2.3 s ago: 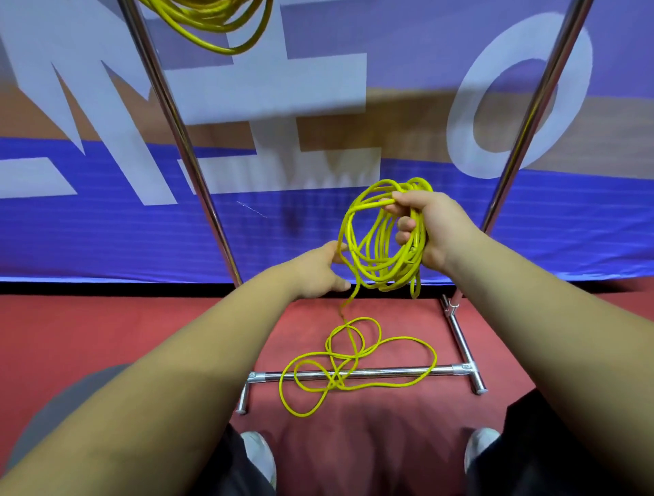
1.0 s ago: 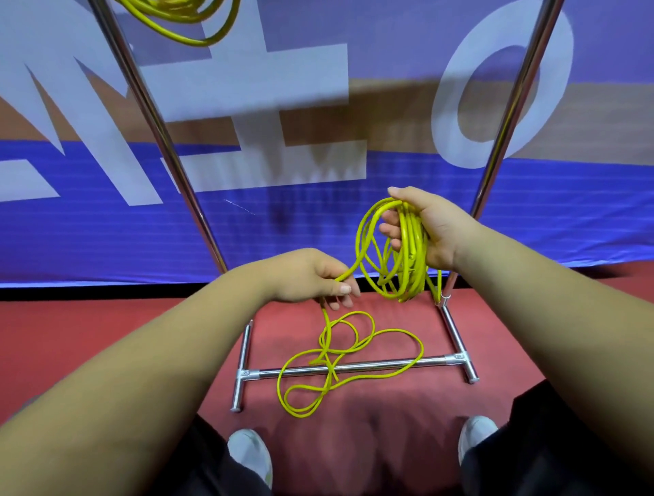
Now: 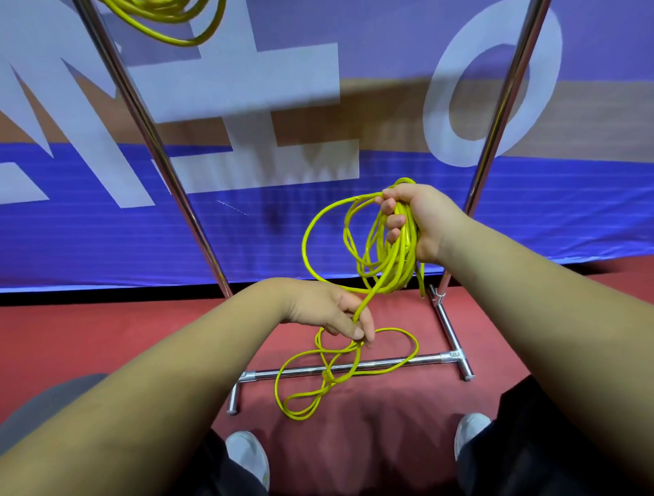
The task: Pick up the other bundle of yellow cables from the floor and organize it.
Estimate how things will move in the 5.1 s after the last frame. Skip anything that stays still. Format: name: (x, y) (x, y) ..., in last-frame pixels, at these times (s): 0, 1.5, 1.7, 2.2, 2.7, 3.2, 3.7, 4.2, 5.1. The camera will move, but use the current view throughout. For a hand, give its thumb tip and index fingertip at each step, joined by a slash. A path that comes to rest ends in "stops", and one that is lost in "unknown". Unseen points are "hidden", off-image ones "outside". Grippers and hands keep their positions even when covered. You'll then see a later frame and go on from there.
yellow cable bundle: (383, 251) (413, 222) (419, 235) (398, 280) (385, 287) (364, 302) (354, 280) (397, 303) (355, 278)
left hand: (363, 334)/(372, 336) (315, 240)/(289, 266) (301, 261)/(298, 272) (302, 222)/(315, 227) (347, 225)/(326, 230) (286, 239)/(289, 238) (267, 239)/(292, 242) (246, 243)/(252, 245) (315, 239)/(318, 224)
right hand: (382, 196)/(376, 201) (418, 183)/(415, 189) (408, 208)/(414, 211) (367, 261)/(382, 264) (344, 262)/(378, 268) (358, 293)/(364, 289) (366, 270)/(372, 263) (380, 262)/(389, 269) (348, 260)/(342, 254)

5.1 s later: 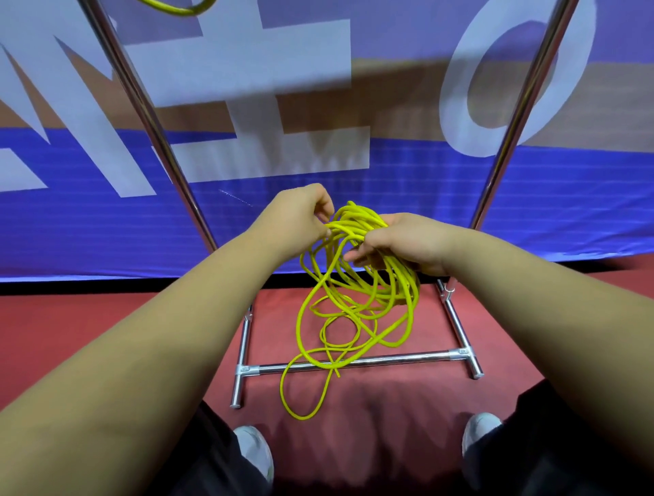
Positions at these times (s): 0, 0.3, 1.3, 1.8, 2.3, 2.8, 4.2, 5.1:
yellow cable bundle: (366, 274) (364, 271) (402, 279) (418, 271) (398, 250) (386, 246) (450, 246) (430, 235)
left hand: (324, 232)/(327, 217) (329, 234)/(337, 227) (329, 330)/(357, 303) (358, 299)/(353, 314) (361, 235)/(355, 266) (365, 251)/(338, 248) (381, 349)/(389, 337) (362, 167)/(358, 179)
right hand: (359, 256)/(352, 249) (354, 241)/(355, 242) (374, 233)/(392, 241) (398, 213)/(413, 221) (389, 187)/(400, 202) (383, 182)/(395, 196) (460, 174)/(470, 190) (403, 194)/(423, 208)

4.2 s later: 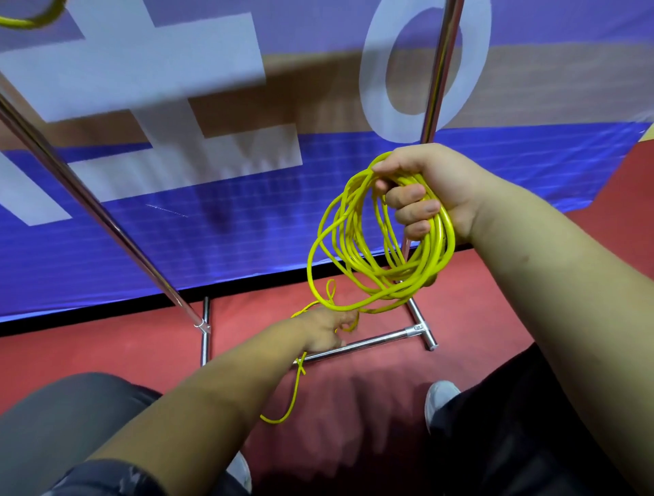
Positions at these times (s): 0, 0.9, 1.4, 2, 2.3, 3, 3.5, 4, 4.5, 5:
yellow cable bundle: (383, 237) (358, 232) (307, 228) (329, 229) (336, 225) (346, 207) (348, 220) (312, 242) (303, 259) (300, 261)
left hand: (338, 343)/(345, 329) (284, 170)/(282, 184) (241, 125)/(248, 148) (284, 286)/(282, 291) (301, 349)/(336, 329) (298, 337)/(293, 332) (252, 249)/(254, 240) (280, 189)/(283, 198) (272, 181)/(275, 190) (260, 186)/(265, 199)
right hand: (373, 172)/(384, 187) (326, 196)/(346, 208) (290, 177)/(286, 194) (315, 183)/(311, 188) (336, 164)/(340, 166) (368, 136)/(370, 138) (325, 187)/(340, 202) (298, 214)/(297, 227) (282, 192)/(290, 219) (281, 196)/(287, 212)

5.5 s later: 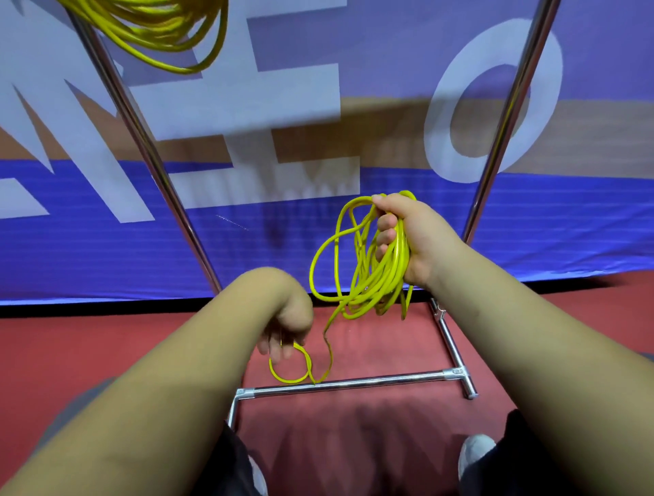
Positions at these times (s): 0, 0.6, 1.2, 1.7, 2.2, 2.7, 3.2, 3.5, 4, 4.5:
yellow cable bundle: (370, 261) (373, 234) (408, 236) (400, 255) (377, 287) (363, 299) (367, 295) (376, 280) (404, 268) (416, 269)
left hand: (295, 341)/(297, 348) (353, 375)/(367, 378) (325, 286)/(319, 294) (344, 234)/(353, 226) (338, 227)/(343, 224) (334, 234)/(337, 239) (341, 223)/(337, 259) (325, 289)/(322, 295) (370, 313)/(356, 287) (305, 275)/(311, 278)
right hand: (373, 199)/(380, 209) (397, 166)/(402, 178) (393, 192)/(407, 203) (374, 245)/(382, 252) (366, 257)/(360, 260) (353, 233)/(356, 247) (353, 244)/(357, 250) (368, 224)/(374, 231) (397, 212)/(397, 219) (408, 220)/(412, 226)

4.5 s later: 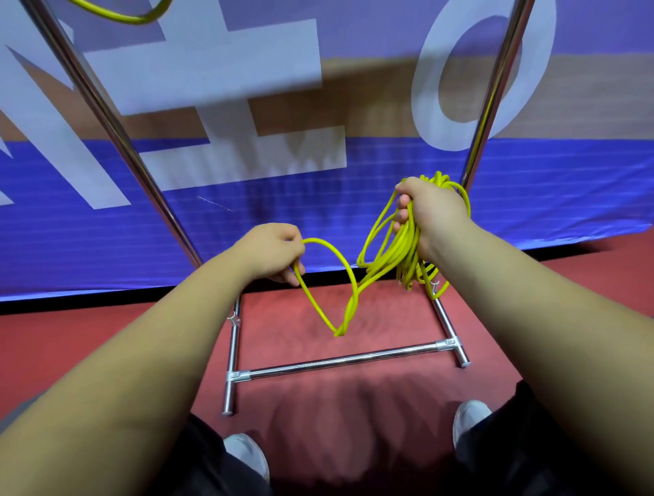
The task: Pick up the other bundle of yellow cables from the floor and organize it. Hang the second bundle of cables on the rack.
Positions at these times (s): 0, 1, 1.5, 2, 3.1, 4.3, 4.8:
yellow cable bundle: (407, 240) (363, 269) (397, 278) (380, 265) (357, 300) (426, 52) outside
left hand: (292, 253)/(299, 257) (257, 230)/(265, 224) (267, 190)/(265, 212) (300, 219)/(312, 221) (339, 273)/(340, 247) outside unknown
right hand: (398, 190)/(402, 195) (347, 240)/(367, 246) (374, 237)/(382, 243) (366, 231)/(363, 236) (348, 271)/(363, 274) outside outside

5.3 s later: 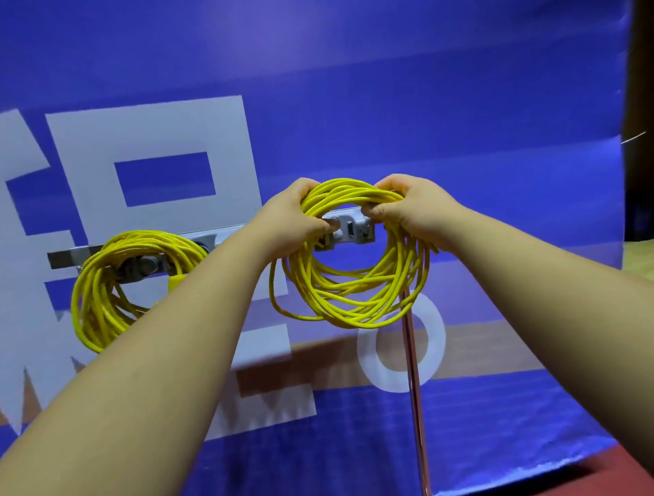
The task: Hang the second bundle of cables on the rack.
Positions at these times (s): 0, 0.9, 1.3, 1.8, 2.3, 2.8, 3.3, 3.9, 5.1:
yellow cable bundle: (354, 254) (346, 265) (352, 271) (351, 274) stops
left hand: (336, 221)/(326, 193) (335, 237)/(320, 208) (319, 257)/(313, 221) (337, 228)/(329, 203) (342, 230)/(331, 209) (327, 224)/(334, 203) (322, 209)/(324, 196) (328, 199)/(320, 190) (323, 198)/(323, 197)
right hand: (363, 211)/(369, 202) (362, 217)/(360, 213) (359, 216)/(361, 213) (362, 216)/(361, 208) (370, 221)/(364, 206) (375, 233)/(362, 211) (373, 204)/(367, 208) (377, 195)/(374, 226) (368, 209)/(370, 203)

